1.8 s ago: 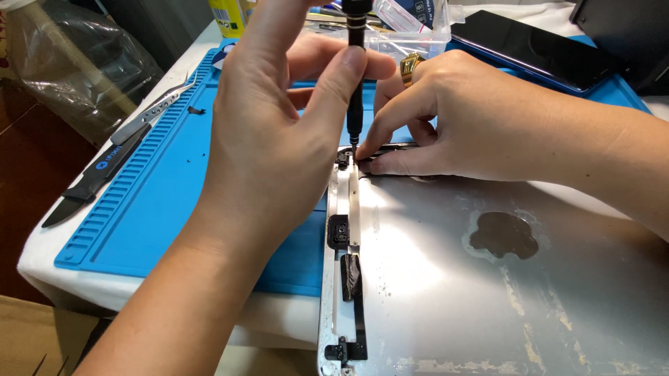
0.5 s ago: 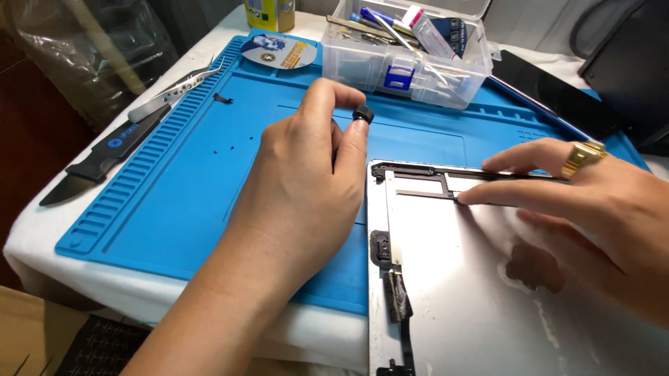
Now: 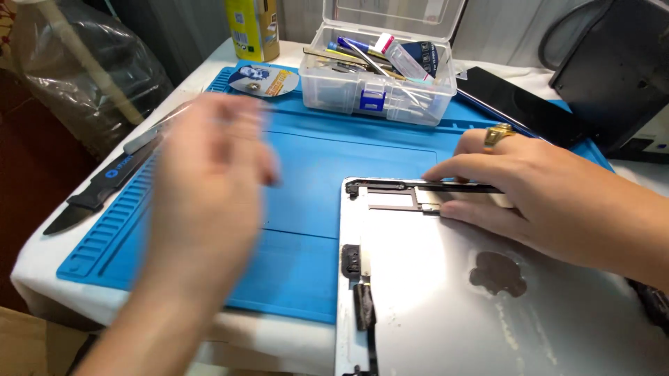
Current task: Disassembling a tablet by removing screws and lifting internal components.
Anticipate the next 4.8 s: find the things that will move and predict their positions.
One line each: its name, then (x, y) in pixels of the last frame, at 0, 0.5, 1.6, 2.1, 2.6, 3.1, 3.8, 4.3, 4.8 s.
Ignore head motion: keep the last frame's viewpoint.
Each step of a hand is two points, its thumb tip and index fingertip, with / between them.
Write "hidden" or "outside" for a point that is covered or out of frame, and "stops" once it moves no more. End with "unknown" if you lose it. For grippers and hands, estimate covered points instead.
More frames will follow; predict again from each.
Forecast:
black precision screwdriver: (239, 151) (109, 124) (324, 120) (335, 124) (336, 126) (342, 125) (373, 120) (385, 123) (409, 124)
opened silver tablet housing: (500, 282) (449, 270) (453, 264) stops
left hand: (257, 112)/(266, 115) (127, 115)/(118, 116) (331, 120)/(326, 100) (347, 124)/(344, 106) (348, 125)/(346, 109) (356, 127)/(354, 107) (387, 127)/(355, 40) (397, 134)/(380, 40) (414, 107)/(429, 38)
right hand: (450, 209)/(432, 185) (399, 199)/(385, 179) (396, 184)/(399, 176) (397, 180)/(406, 178) (399, 180)/(409, 176) (399, 183)/(407, 180) (399, 200)/(388, 181) (400, 198)/(396, 181) (399, 200)/(391, 174)

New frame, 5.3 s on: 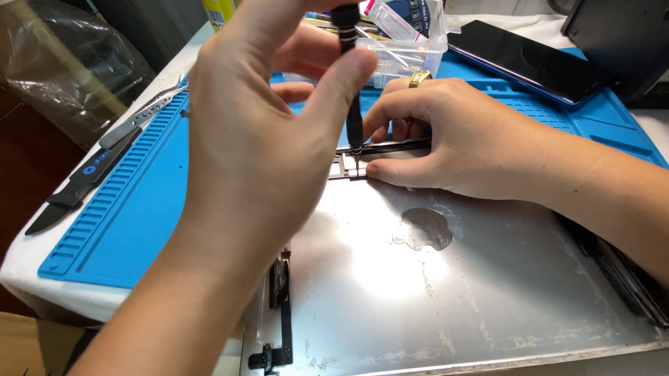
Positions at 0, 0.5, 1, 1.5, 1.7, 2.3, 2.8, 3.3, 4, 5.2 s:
black precision screwdriver: (351, 88) (352, 87) (350, 87) (351, 91) (355, 90) (282, 82) (53, 126) (72, 110) (88, 78) (127, 185)
left hand: (370, 64)/outside (392, 83)/outside (363, 72)/outside (366, 87)/outside (395, 87)/outside (277, 35)/(264, 22) (32, 98)/(9, 70) (90, 103)/outside (100, 64)/(57, 42) (135, 179)/(112, 170)
right hand: (373, 174)/(366, 150) (374, 174)/(368, 145) (373, 175)/(366, 150) (370, 181)/(365, 150) (370, 175)/(375, 145) (371, 177)/(356, 177) (381, 175)/(372, 187) (381, 175)/(368, 174) (383, 175)/(368, 170) (404, 105)/(381, 109)

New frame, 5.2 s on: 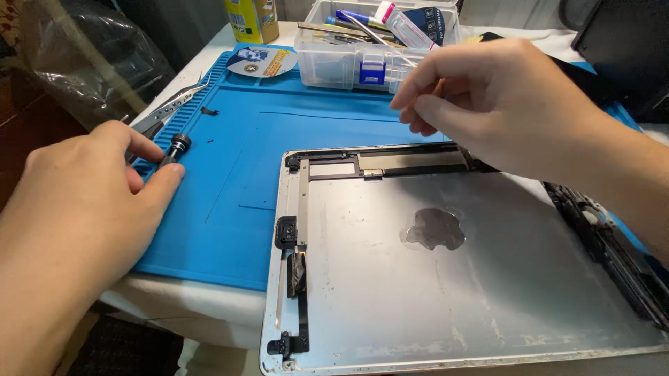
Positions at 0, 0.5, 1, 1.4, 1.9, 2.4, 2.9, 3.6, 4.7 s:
black precision screwdriver: (157, 178) (156, 181) (149, 203) (149, 203) (149, 203) (149, 203) (149, 203) (149, 203) hidden
opened silver tablet housing: (440, 240) (440, 240) (440, 240) (440, 240) (440, 240) (440, 240) (440, 240) (442, 248) (365, 164)
left hand: (161, 173)/(140, 164) (176, 174)/(136, 159) (148, 159)/(128, 128) (206, 192)/(195, 167) (241, 251)/(235, 236) (306, 309)/(301, 300) (298, 296)/(296, 308) (277, 282)/(271, 245) (213, 161)/(221, 138)

